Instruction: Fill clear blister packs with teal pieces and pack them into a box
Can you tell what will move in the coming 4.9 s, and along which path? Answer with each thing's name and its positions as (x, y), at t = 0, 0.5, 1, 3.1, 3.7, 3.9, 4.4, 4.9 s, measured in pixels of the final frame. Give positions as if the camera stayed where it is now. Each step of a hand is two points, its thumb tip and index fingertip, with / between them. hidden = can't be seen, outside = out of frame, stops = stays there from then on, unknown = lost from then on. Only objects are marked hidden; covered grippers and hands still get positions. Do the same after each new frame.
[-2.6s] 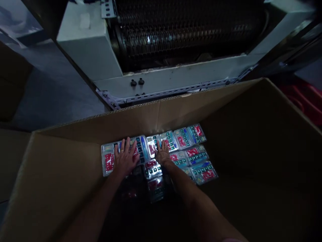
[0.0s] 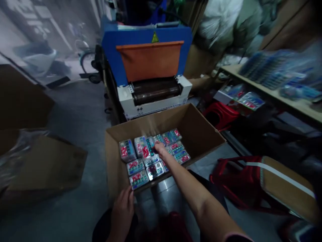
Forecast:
left hand: (133, 192)/(134, 186) (137, 158)/(137, 156) (138, 154)/(134, 145) (140, 151)/(138, 142) (140, 150)/(138, 141) (141, 150)/(141, 141) (142, 152)/(141, 142) (113, 141)/(112, 137)

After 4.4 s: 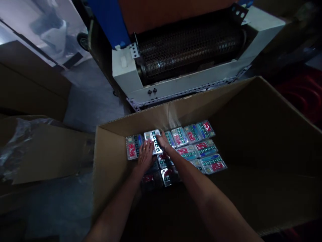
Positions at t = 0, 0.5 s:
stack of filled blister packs: (153, 142) (149, 151)
left hand: (154, 156)/(153, 142) (94, 162)/(95, 151)

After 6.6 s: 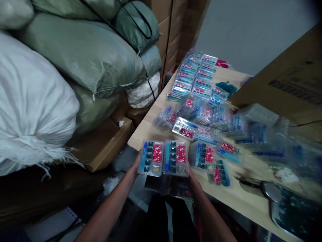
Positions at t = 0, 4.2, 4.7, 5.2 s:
double stack of filled blister packs: (164, 159) outside outside outside

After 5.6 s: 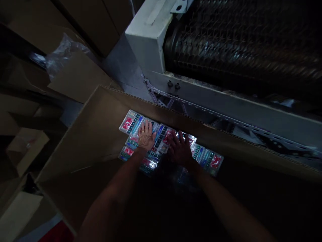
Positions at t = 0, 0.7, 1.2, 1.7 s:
left hand: (154, 133)/(150, 123) (149, 135)/(150, 130) (151, 130)/(151, 127) (167, 144)/(167, 133)
right hand: (169, 147)/(167, 136) (168, 147)/(166, 136) (168, 146)/(166, 136) (179, 150)/(180, 136)

